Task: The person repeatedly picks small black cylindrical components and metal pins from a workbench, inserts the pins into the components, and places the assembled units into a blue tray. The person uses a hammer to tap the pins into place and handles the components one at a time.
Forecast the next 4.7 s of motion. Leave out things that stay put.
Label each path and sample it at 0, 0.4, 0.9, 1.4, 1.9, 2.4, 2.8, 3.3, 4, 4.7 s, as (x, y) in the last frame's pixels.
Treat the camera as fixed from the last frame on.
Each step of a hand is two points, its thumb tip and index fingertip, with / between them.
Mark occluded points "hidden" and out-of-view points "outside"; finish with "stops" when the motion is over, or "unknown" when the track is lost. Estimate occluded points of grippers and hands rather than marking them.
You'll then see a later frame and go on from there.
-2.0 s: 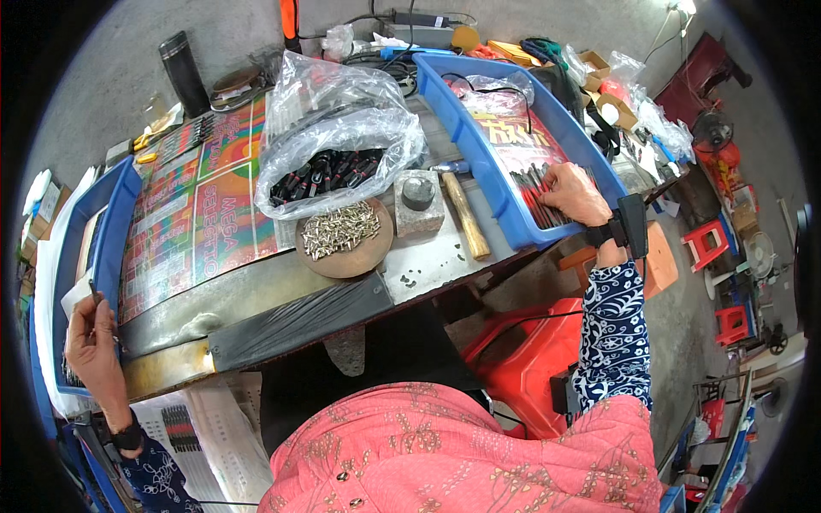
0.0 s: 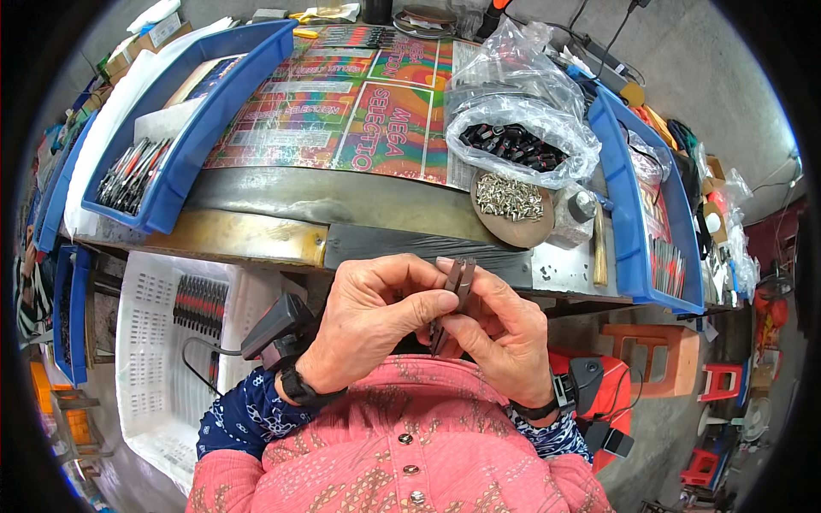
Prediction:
dark metal compass leg: (444, 301) (446, 302) (452, 280) (460, 177) (461, 148) (461, 166) (460, 177) (490, 211) (558, 144) (586, 144)
red and metal pointed compass leg: (458, 303) (457, 305) (458, 296) (464, 204) (466, 172) (463, 189) (463, 199) (504, 227) (579, 172) (601, 165)
left hand: (447, 294)/(451, 293) (448, 296)/(451, 294) (455, 274)/(454, 277) (469, 167)/(469, 174) (472, 138)/(468, 140) (475, 153)/(472, 157) (475, 165)/(472, 169) (510, 196)/(514, 200) (588, 168)/(581, 164) (609, 161)/(605, 156)
right hand: (447, 317)/(446, 256) (447, 318)/(445, 259) (453, 298)/(449, 243) (460, 201)/(449, 163) (458, 167)/(449, 135) (464, 178)/(454, 163) (464, 187)/(456, 172) (507, 223)/(495, 171) (584, 259)/(602, 239) (578, 267)/(598, 238)

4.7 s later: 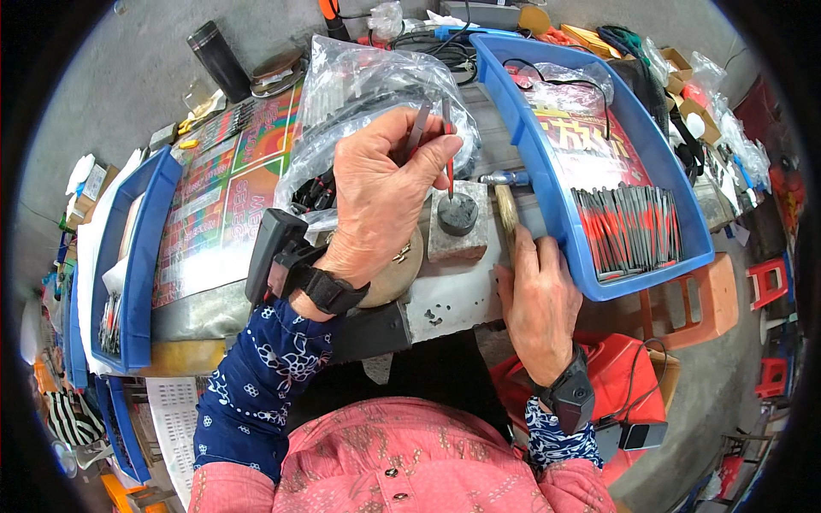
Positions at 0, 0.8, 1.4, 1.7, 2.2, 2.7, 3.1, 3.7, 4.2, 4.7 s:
dark metal compass leg: (413, 139) (418, 140) (420, 143) (435, 154) (452, 168) (451, 167) (448, 168) (445, 165) (388, 170) (327, 292)
red and metal pointed compass leg: (449, 151) (451, 151) (452, 152) (462, 146) (473, 159) (471, 160) (471, 162) (469, 161) (411, 154) (358, 283)
wooden-handled hammer: (508, 215) (508, 215) (508, 215) (515, 217) (572, 155) (597, 101) (595, 109) (577, 132) (524, 211) (510, 235)
left hand: (457, 140)/(454, 135) (457, 143)/(456, 132) (458, 148)/(456, 135) (465, 161)/(460, 156) (467, 175)/(459, 171) (469, 179)/(461, 172) (467, 178)/(459, 174) (466, 177)/(459, 175) (417, 173)/(416, 163) (360, 301)/(367, 290)
right hand: (510, 270)/(522, 227) (508, 269)/(523, 229) (509, 268)/(523, 228) (525, 263)/(533, 227) (596, 235)/(613, 196) (633, 199)/(638, 153) (634, 212)/(635, 167) (619, 205)/(620, 172) (533, 250)/(546, 219) (481, 273)/(496, 243)

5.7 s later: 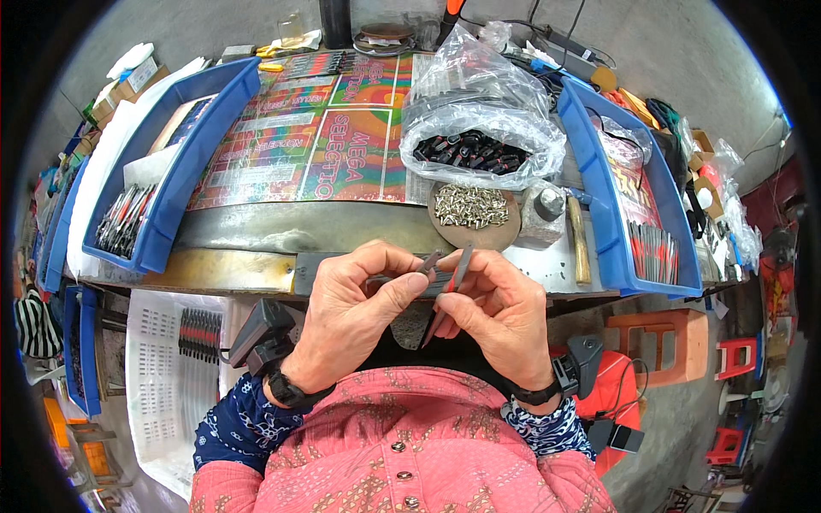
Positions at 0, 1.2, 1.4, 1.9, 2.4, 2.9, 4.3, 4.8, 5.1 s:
dark metal compass leg: (414, 278) (419, 301) (419, 302) (418, 296) (415, 212) (414, 180) (388, 258) (369, 254) (368, 252)
red and metal pointed compass leg: (446, 295) (429, 314) (427, 317) (425, 314) (422, 238) (422, 208) (390, 264) (369, 260) (369, 258)
left hand: (422, 275)/(424, 272) (424, 290)/(428, 293) (424, 290)/(425, 297) (425, 285)/(426, 292) (424, 198)/(426, 201) (421, 166)/(424, 170) (403, 267)/(398, 249) (385, 263)/(377, 244) (384, 263)/(375, 244)
right hand: (442, 297)/(443, 260) (424, 316)/(421, 263) (423, 316)/(419, 267) (420, 309)/(413, 266) (418, 223)/(413, 197) (411, 194)/(404, 162) (463, 195)/(465, 185) (482, 142)/(479, 142) (482, 146)/(483, 147)

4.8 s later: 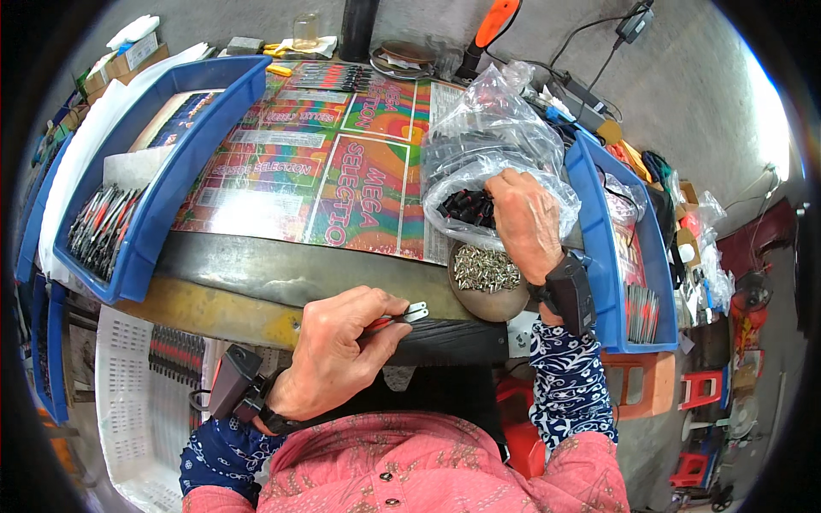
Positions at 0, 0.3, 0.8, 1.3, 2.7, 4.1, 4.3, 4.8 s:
dark metal compass leg: (387, 317) (387, 314) (387, 321) (415, 361) (410, 401) (400, 419) (404, 413) (401, 391)
red and metal pointed compass leg: (387, 323) (387, 321) (387, 328) (414, 368) (410, 405) (400, 421) (404, 416) (402, 394)
black plastic compass head with red ring: hidden hidden (513, 216) (488, 341) (446, 395) (425, 415) (432, 410) (443, 380)
left hand: (404, 327)/(398, 308) (401, 327)/(396, 308) (401, 331)/(395, 315) (429, 372)/(426, 354) (424, 410)/(429, 394) (411, 426)/(411, 411) (411, 421)/(413, 402) (416, 387)/(423, 372)
right hand: (500, 198)/(498, 197) (498, 200)/(498, 201) (508, 225)/(507, 205) (494, 346)/(490, 330) (444, 404)/(442, 380) (430, 418)/(423, 405) (434, 414)/(431, 396) (488, 347)/(496, 324)

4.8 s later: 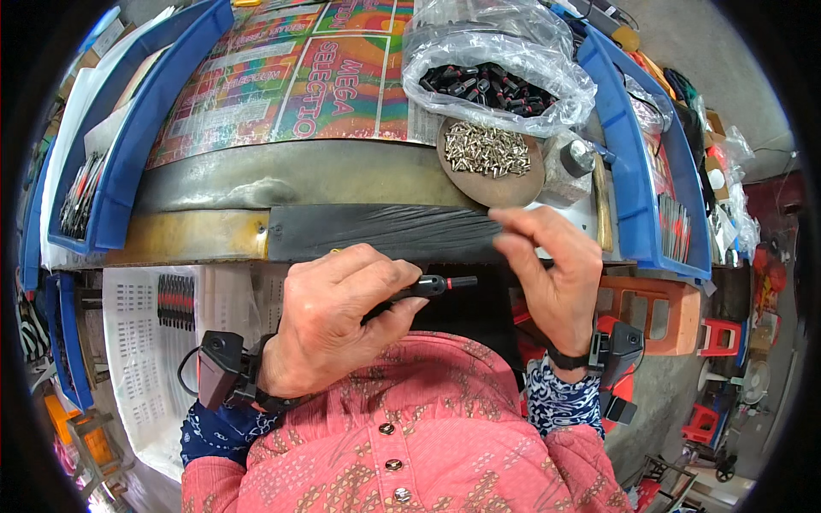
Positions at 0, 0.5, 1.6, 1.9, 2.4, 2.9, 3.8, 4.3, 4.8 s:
dark metal compass leg: (385, 300) (366, 265) (377, 293) hidden hidden hidden hidden hidden hidden
red and metal pointed compass leg: (386, 304) (367, 269) (378, 296) hidden hidden hidden hidden hidden hidden
black plastic compass head with red ring: (437, 285) (412, 249) (423, 276) (427, 288) (423, 291) (412, 286) (415, 273) (428, 272) (416, 262)
small metal pin: hidden hidden (475, 239) (432, 280) (426, 283) hidden hidden hidden hidden
left hand: (405, 295)/(409, 274) (388, 270)/(383, 243) (399, 296)/(392, 274) (403, 305)/(404, 282) (399, 308)/(402, 283) (397, 304)/(397, 288) (393, 285)/(401, 266) (398, 287)/(403, 267) (390, 282)/(390, 259)
right hand: (494, 243)/(502, 214) (480, 213)/(492, 171) (481, 239)/(487, 231) (439, 280)/(444, 268) (435, 282)/(437, 269) (430, 298)/(424, 274) (440, 281)/(427, 257) (439, 282)/(435, 246) (483, 236)/(484, 216)

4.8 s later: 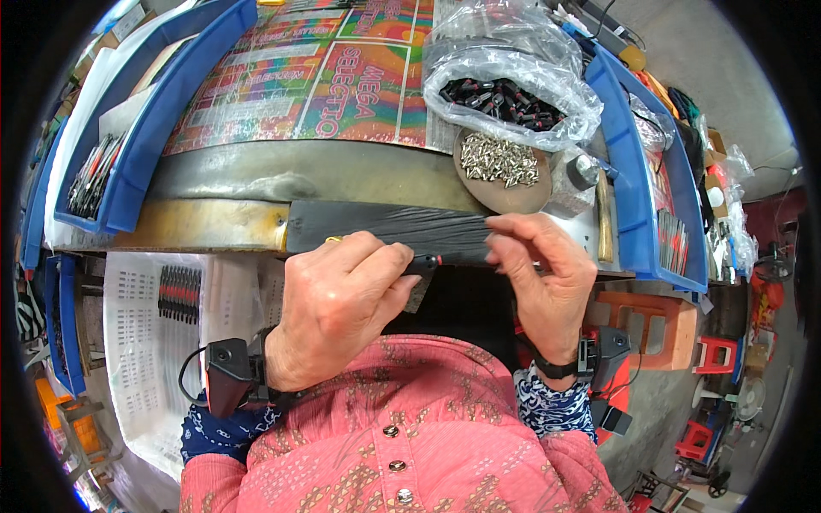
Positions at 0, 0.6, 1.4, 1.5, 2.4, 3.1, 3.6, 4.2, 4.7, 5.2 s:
black plastic compass head with red ring: (430, 262) (427, 246) (431, 255) (431, 257) (440, 283) (441, 285) (447, 284) (441, 284) (462, 256) (442, 240)
small metal pin: hidden hidden (498, 213) (497, 214) (443, 274) hidden hidden hidden hidden hidden
left hand: (403, 280)/(407, 257) (401, 266)/(403, 242) (407, 275)/(402, 256) (409, 276)/(403, 257) (415, 300)/(419, 273) (409, 301)/(419, 279) (410, 301)/(420, 279) (417, 296)/(428, 279) (433, 273)/(435, 251) (418, 258)/(420, 235)
right hand: (493, 240)/(495, 222) (493, 216)/(513, 181) (506, 218)/(510, 213) (505, 219)/(510, 214) (452, 277)/(458, 266) (447, 282)/(456, 262) (443, 291)/(435, 268) (443, 274)/(444, 273) (484, 245)/(485, 235) (501, 212)/(522, 181)

